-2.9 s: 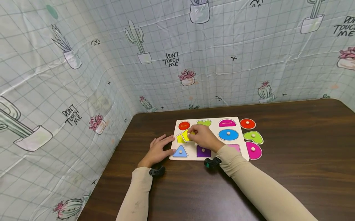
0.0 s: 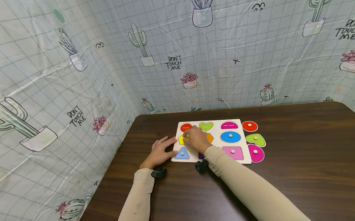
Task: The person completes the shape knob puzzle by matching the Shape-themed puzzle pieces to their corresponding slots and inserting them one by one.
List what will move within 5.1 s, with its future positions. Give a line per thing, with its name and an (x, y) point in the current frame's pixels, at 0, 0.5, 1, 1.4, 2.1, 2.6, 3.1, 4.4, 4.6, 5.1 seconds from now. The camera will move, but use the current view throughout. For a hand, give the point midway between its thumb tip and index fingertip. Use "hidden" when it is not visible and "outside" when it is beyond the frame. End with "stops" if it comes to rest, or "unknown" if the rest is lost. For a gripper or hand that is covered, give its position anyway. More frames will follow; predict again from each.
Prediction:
right hand: (185, 138) (185, 138) (189, 136) (190, 134) (210, 129) (234, 129) (247, 131) (257, 149) stops

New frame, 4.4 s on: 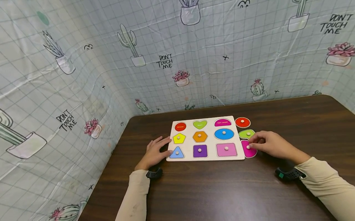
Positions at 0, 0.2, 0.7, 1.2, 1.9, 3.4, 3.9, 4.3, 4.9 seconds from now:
magenta semicircle puzzle piece: (248, 149) (249, 148) (247, 148) (247, 148) (247, 148) (250, 146) (251, 141) (253, 138) (249, 128)
right hand: (248, 144) (248, 146) (247, 146) (247, 148) (247, 148) (252, 144) (254, 140) (255, 137) (251, 127)

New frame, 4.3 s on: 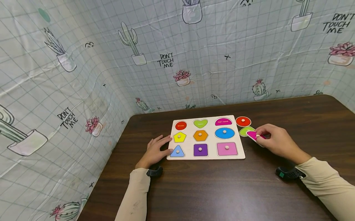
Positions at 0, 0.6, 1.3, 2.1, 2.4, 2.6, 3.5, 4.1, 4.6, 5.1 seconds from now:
magenta semicircle puzzle piece: (255, 138) (251, 127) (241, 119) (238, 112) (237, 111) (235, 111) (226, 115) (225, 117) (223, 120) (221, 121)
right hand: (256, 137) (253, 126) (243, 117) (241, 110) (240, 111) (238, 110) (229, 115) (228, 116) (225, 119) (223, 120)

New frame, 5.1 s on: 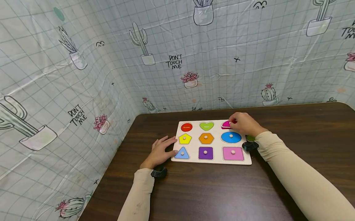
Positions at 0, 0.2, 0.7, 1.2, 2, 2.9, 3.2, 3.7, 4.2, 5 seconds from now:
right hand: (230, 123) (230, 124) (230, 124) (229, 124) (229, 124) (231, 120) (233, 118) (241, 119) (249, 120) (255, 125)

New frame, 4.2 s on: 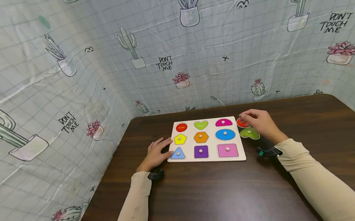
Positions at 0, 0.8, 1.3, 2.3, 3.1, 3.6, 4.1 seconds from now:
right hand: (241, 116) (246, 121) (251, 123) (249, 130) (248, 133) stops

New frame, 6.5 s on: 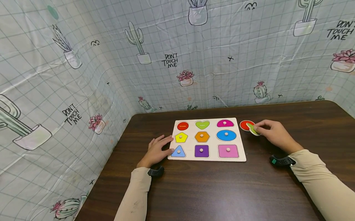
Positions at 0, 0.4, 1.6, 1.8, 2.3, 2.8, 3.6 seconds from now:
green heart puzzle piece: (254, 129) (253, 126) (245, 129) (245, 130) (241, 128) (228, 127) (222, 122)
right hand: (254, 127) (254, 125) (246, 128) (245, 129) (240, 127) (229, 125) (222, 120)

